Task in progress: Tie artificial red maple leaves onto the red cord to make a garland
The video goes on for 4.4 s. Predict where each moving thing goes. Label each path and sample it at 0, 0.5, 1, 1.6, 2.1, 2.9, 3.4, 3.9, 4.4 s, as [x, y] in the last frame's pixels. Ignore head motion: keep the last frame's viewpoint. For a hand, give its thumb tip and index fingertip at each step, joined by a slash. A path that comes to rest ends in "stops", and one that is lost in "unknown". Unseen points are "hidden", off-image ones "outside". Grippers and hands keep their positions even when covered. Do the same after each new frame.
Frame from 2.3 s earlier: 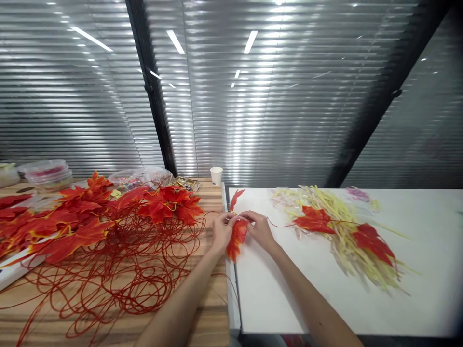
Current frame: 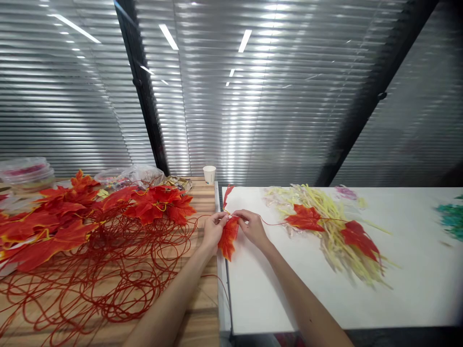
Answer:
red maple leaf sprig: [229, 232] [229, 233] [229, 235] [228, 233] [230, 230] [232, 231] [233, 226] [236, 217] [240, 233]
red garland cord: [266, 223] [266, 223] [268, 223] [268, 224] [267, 225] [267, 223] [271, 225] [223, 213] [226, 219]
left hand: [231, 216]/[231, 215] [232, 217]/[232, 216] [234, 220]/[234, 220] [232, 217]/[232, 219] [229, 216]/[232, 218] [227, 219]/[232, 221] [219, 210]/[220, 209] [213, 208]/[215, 208] [219, 212]/[223, 210]
right hand: [240, 219]/[232, 218] [240, 218]/[232, 218] [238, 217]/[234, 216] [237, 217]/[234, 219] [237, 215]/[232, 219] [231, 220]/[233, 223] [238, 214]/[237, 217] [245, 210]/[244, 214] [253, 225]/[253, 228]

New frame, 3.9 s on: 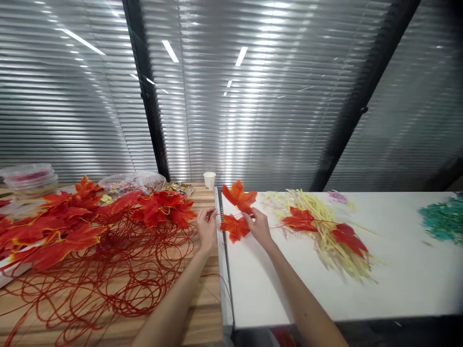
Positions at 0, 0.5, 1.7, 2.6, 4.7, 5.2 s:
red maple leaf sprig: [237, 220] [240, 235] [301, 239] [297, 268] stops
red maple leaf sprig: hidden hidden [164, 209] [164, 209] [135, 200] [201, 218]
red garland cord: [224, 216] [228, 221] [249, 216] [222, 223] [227, 219] [228, 218]
left hand: [215, 211]/[217, 211] [221, 214]/[224, 213] [234, 224]/[237, 224] [202, 213]/[205, 214] [139, 178]/[137, 185] [209, 195]/[209, 199]
right hand: [245, 212]/[244, 216] [252, 226]/[252, 229] [302, 223]/[294, 216] [231, 227]/[228, 231] [236, 221]/[232, 224] [236, 221]/[232, 223]

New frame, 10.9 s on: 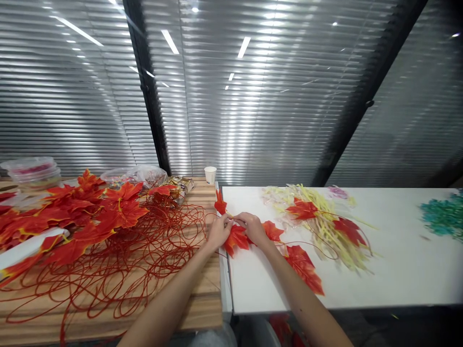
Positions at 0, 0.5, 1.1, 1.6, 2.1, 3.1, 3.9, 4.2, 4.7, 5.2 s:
red maple leaf sprig: [297, 259] [297, 259] [297, 259] [297, 259] [297, 259] [297, 259] [292, 240] [314, 232] [326, 234] hidden
red maple leaf sprig: [234, 234] [234, 234] [234, 234] [236, 231] [232, 218] [236, 201] [290, 167] [303, 173] [300, 185] hidden
red garland cord: [233, 219] [233, 219] [233, 216] [233, 217] [219, 207] [236, 210] [239, 192] [245, 198] [247, 196] hidden
tangle of red cords: [141, 255] [141, 255] [141, 255] [141, 255] [141, 255] [141, 255] [116, 253] [119, 254] [107, 250] [115, 250]
left hand: [233, 221]/[235, 221] [232, 221]/[234, 218] [233, 221]/[235, 218] [232, 221]/[234, 218] [213, 207]/[215, 202] [234, 218]/[236, 217] [185, 217]/[188, 210] [169, 233]/[160, 234] [79, 217]/[78, 224] [85, 250]/[94, 255]
right hand: [240, 224]/[233, 223] [247, 225]/[235, 223] [238, 218]/[234, 217] [240, 221]/[232, 217] [241, 217]/[237, 221] [244, 210]/[241, 210] [288, 178]/[288, 178] [306, 179]/[306, 180] [298, 195]/[302, 190] unknown

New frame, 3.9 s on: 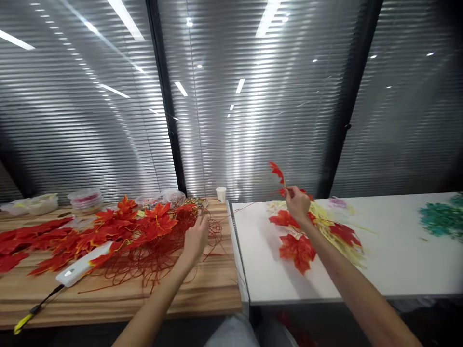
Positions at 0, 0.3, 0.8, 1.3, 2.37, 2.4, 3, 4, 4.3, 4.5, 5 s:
red maple leaf sprig: [295, 243] [313, 235] [323, 236] hidden [324, 276] stops
red maple leaf sprig: [284, 183] [295, 187] [294, 197] hidden [251, 262] [251, 262] [248, 247] [242, 245] stops
red maple leaf sprig: [156, 222] [156, 222] hidden hidden hidden hidden hidden hidden hidden [150, 176] [230, 221]
red garland cord: [247, 205] [253, 210] [255, 208] hidden [233, 241] [233, 242] [233, 223] [235, 226] [236, 224] [234, 219] [241, 216]
tangle of red cords: [159, 255] [159, 258] [148, 256] [155, 256] stops
left hand: [208, 225]/[209, 220] [197, 238]/[190, 240] [139, 227]/[134, 233] [146, 248]/[146, 255] [176, 298]/[181, 279] stops
right hand: [285, 191]/[285, 191] [299, 191]/[300, 192] [295, 204]/[298, 201] unknown

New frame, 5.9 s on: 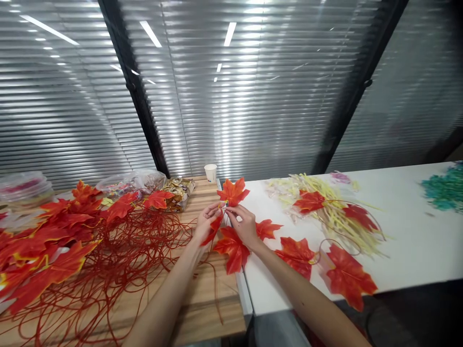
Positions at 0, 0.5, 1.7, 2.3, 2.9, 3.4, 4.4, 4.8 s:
left hand: [222, 212]/[221, 202] [225, 215]/[225, 202] [228, 214]/[226, 206] [226, 211]/[227, 208] [226, 212]/[225, 210] stops

